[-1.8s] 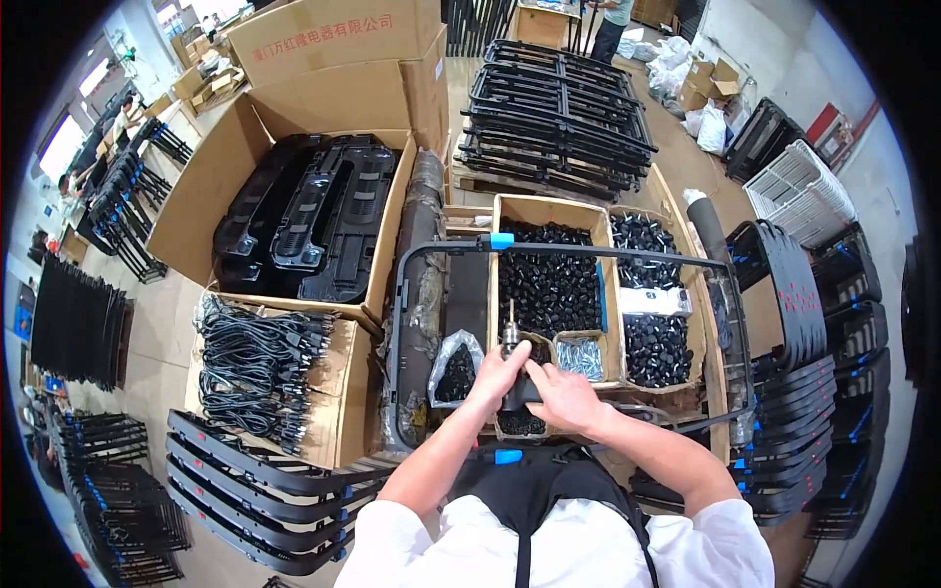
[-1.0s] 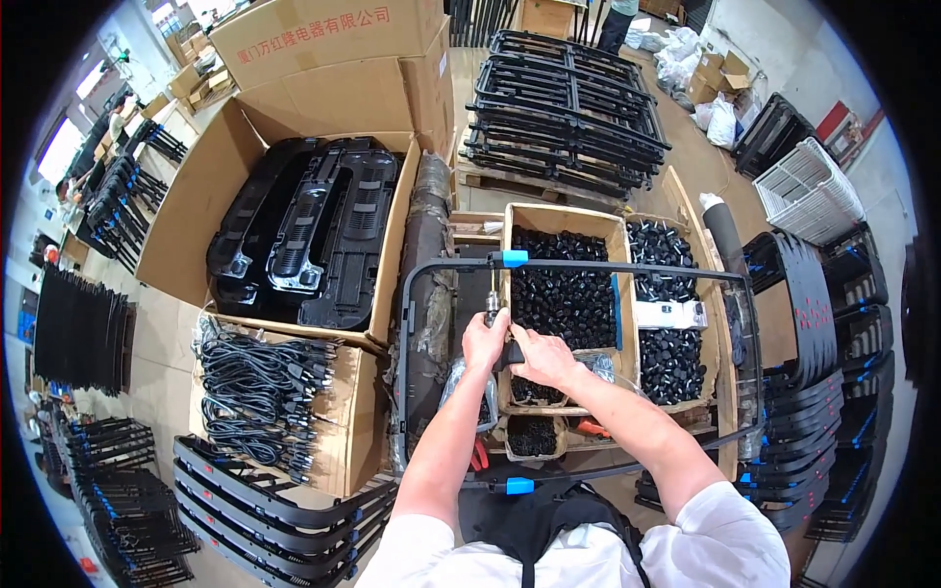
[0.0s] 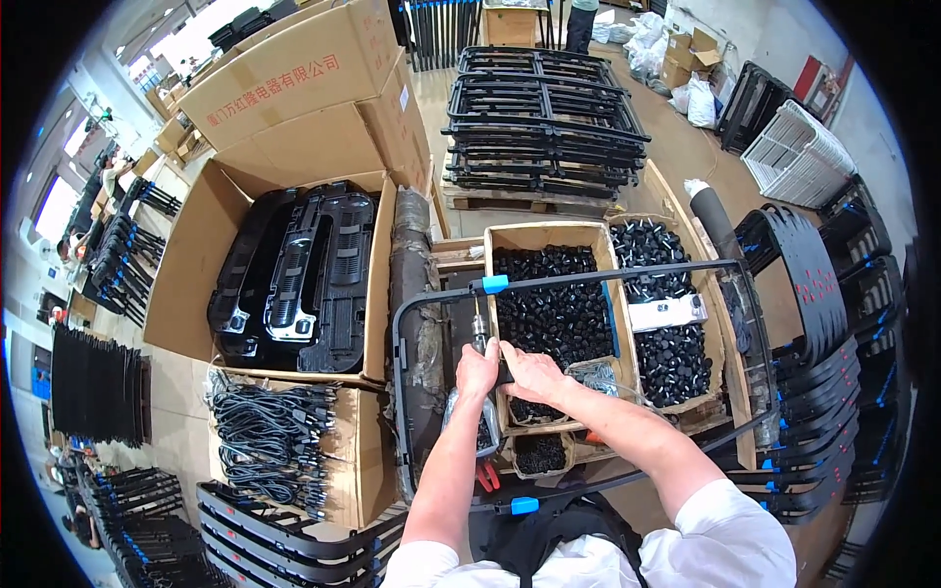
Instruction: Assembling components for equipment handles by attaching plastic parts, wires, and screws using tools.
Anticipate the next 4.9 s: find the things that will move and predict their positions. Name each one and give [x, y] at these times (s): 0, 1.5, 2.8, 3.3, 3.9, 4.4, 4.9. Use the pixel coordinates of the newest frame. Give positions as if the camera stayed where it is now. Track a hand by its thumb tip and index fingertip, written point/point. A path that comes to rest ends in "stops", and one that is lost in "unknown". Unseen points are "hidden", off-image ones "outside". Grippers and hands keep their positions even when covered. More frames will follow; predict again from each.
pneumatic drill: [484, 348] [482, 343] [501, 349] [502, 345] [500, 341] stops
left hand: [495, 340]/[474, 352] [494, 333]/[472, 346] [511, 346]/[486, 353] [513, 343]/[488, 351] [512, 336]/[484, 343] [503, 332]/[474, 339] [511, 335]/[477, 338]
right hand: [505, 387]/[507, 346] [505, 383]/[500, 354] [519, 391]/[523, 359] [524, 389]/[524, 350] [521, 382]/[524, 342] [512, 377]/[511, 344] [517, 378]/[510, 350]

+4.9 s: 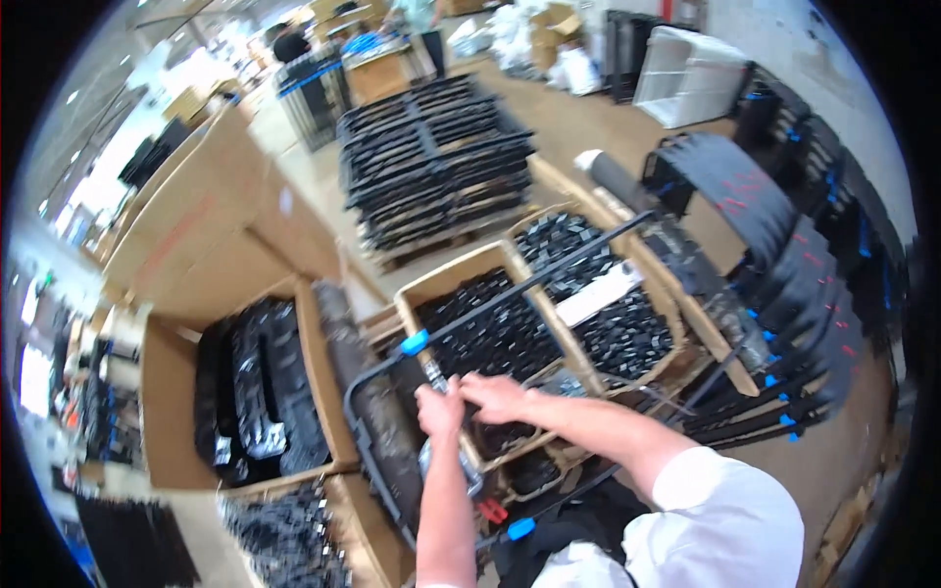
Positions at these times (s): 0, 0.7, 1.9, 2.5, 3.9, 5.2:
pneumatic drill: [443, 388] [455, 395] [538, 556] [527, 553] [523, 548] [542, 544]
left hand: [456, 379]/[430, 393] [464, 385]/[441, 399] [540, 549]/[541, 553] [531, 544]/[529, 549] [528, 538]/[519, 541] [549, 538]/[538, 540]
right hand: [477, 416]/[460, 393] [486, 425]/[474, 400] [575, 575]/[558, 554] [560, 575]/[549, 549] [556, 572]/[548, 557] [575, 569]/[565, 538]

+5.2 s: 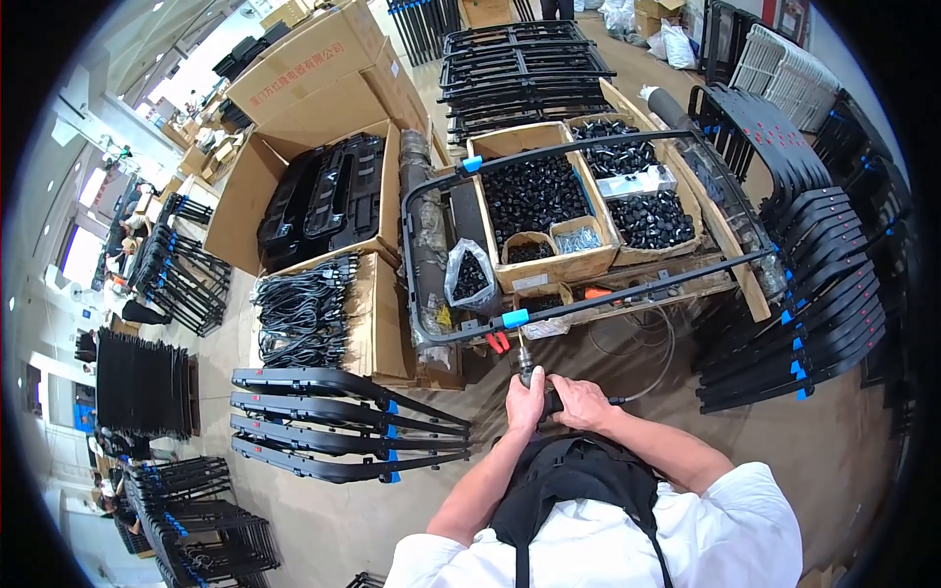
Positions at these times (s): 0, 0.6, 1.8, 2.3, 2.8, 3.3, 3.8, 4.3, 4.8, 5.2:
pneumatic drill: [531, 378] [528, 373] [528, 367] [529, 376] [543, 389] [662, 337] [677, 282] [703, 282] stops
black threaded knob: hidden hidden hidden hidden hidden hidden hidden [621, 236] [671, 151] [678, 130]
black threaded knob: hidden hidden hidden hidden hidden hidden hidden hidden [652, 255] [693, 243]
left hand: [539, 369]/[529, 380] [537, 364]/[527, 376] [538, 360]/[525, 371] [542, 371]/[530, 381] [557, 389]/[544, 399] [625, 348]/[622, 347] [633, 245]/[628, 239] [632, 250]/[621, 243] [672, 154]/[673, 150] [679, 131]/[678, 125]
right hand: [555, 417]/[554, 377] [554, 412]/[554, 371] [554, 408]/[550, 384] [555, 416]/[550, 389] [566, 433]/[563, 400] [658, 369]/[672, 346] [688, 302]/[699, 281] [699, 320]/[700, 319] [656, 264]/[653, 263] [688, 242]/[687, 243]

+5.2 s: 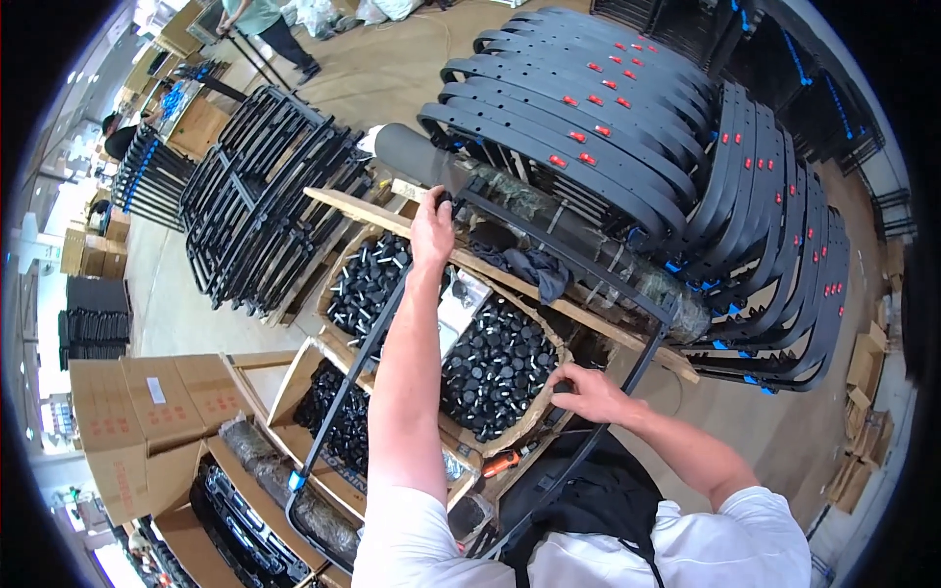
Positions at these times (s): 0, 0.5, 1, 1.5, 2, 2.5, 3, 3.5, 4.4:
black threaded knob: [562, 387] [622, 375] [685, 335] [667, 334] [664, 316] [664, 327] [669, 325] [668, 324] [656, 331]
left hand: [446, 204]/[439, 188] [453, 207]/[458, 186] [449, 201]/[449, 184] [459, 196]/[459, 187] [453, 200]/[458, 185] [460, 198]/[453, 185] [458, 196]/[457, 182] [457, 198]/[458, 185] [368, 207]/[346, 212]
right hand: [555, 401]/[554, 386] [624, 390]/[621, 372] [685, 348]/[686, 328] [675, 347]/[671, 328] [665, 322]/[677, 313] [662, 335]/[686, 323] [688, 349]/[696, 338] [687, 341]/[687, 333] [664, 331]/[684, 331]

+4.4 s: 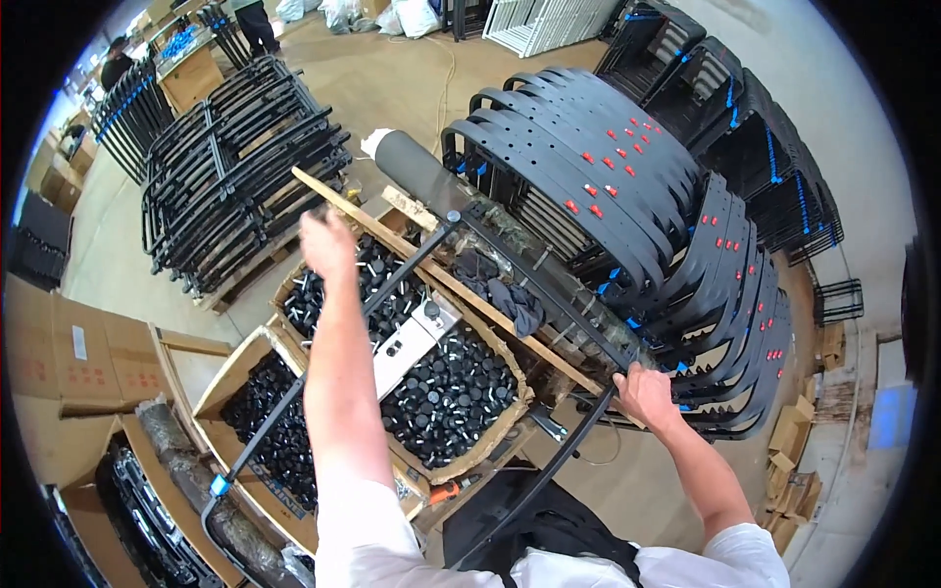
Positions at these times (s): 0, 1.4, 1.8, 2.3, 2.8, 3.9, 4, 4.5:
black threaded knob: [622, 376] [625, 377] [625, 376] [626, 378] hidden [617, 395] stops
black threaded knob: hidden hidden hidden hidden [445, 387] [479, 524] [479, 524] [494, 526]
black threaded knob: hidden hidden hidden hidden [486, 375] [509, 489] [510, 488] [484, 447]
left hand: [368, 203]/[342, 202] [470, 211]/[463, 208] [372, 243]/[371, 228] [365, 259]/[372, 246] [450, 397]/[442, 373] [484, 531]/[485, 516] [485, 529]/[485, 514] [497, 533]/[496, 520]
right hand: [623, 380]/[640, 382] [623, 378]/[638, 377] [621, 379]/[637, 377] [623, 380]/[638, 375] [495, 391]/[486, 362] [512, 496]/[509, 477] [515, 495]/[511, 476] [486, 462]/[474, 441]

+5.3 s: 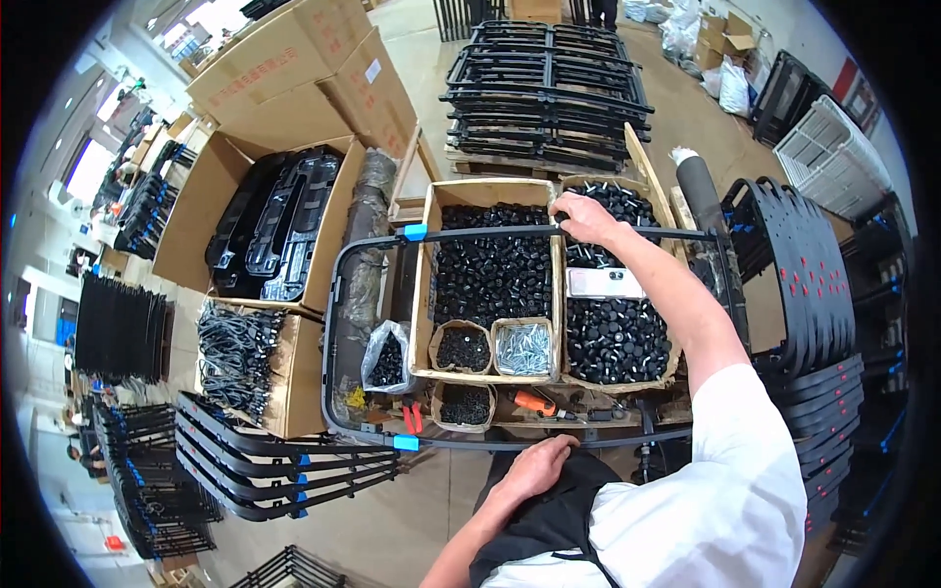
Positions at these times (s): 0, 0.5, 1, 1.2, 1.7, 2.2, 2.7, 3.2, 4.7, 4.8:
right hand: [565, 224]/[554, 213] [545, 212]/[558, 210] [559, 221]/[566, 209] [556, 218]/[568, 206] [553, 210]/[558, 192] [555, 214]/[571, 203] [567, 226]/[573, 205] [573, 222]/[576, 207] stops

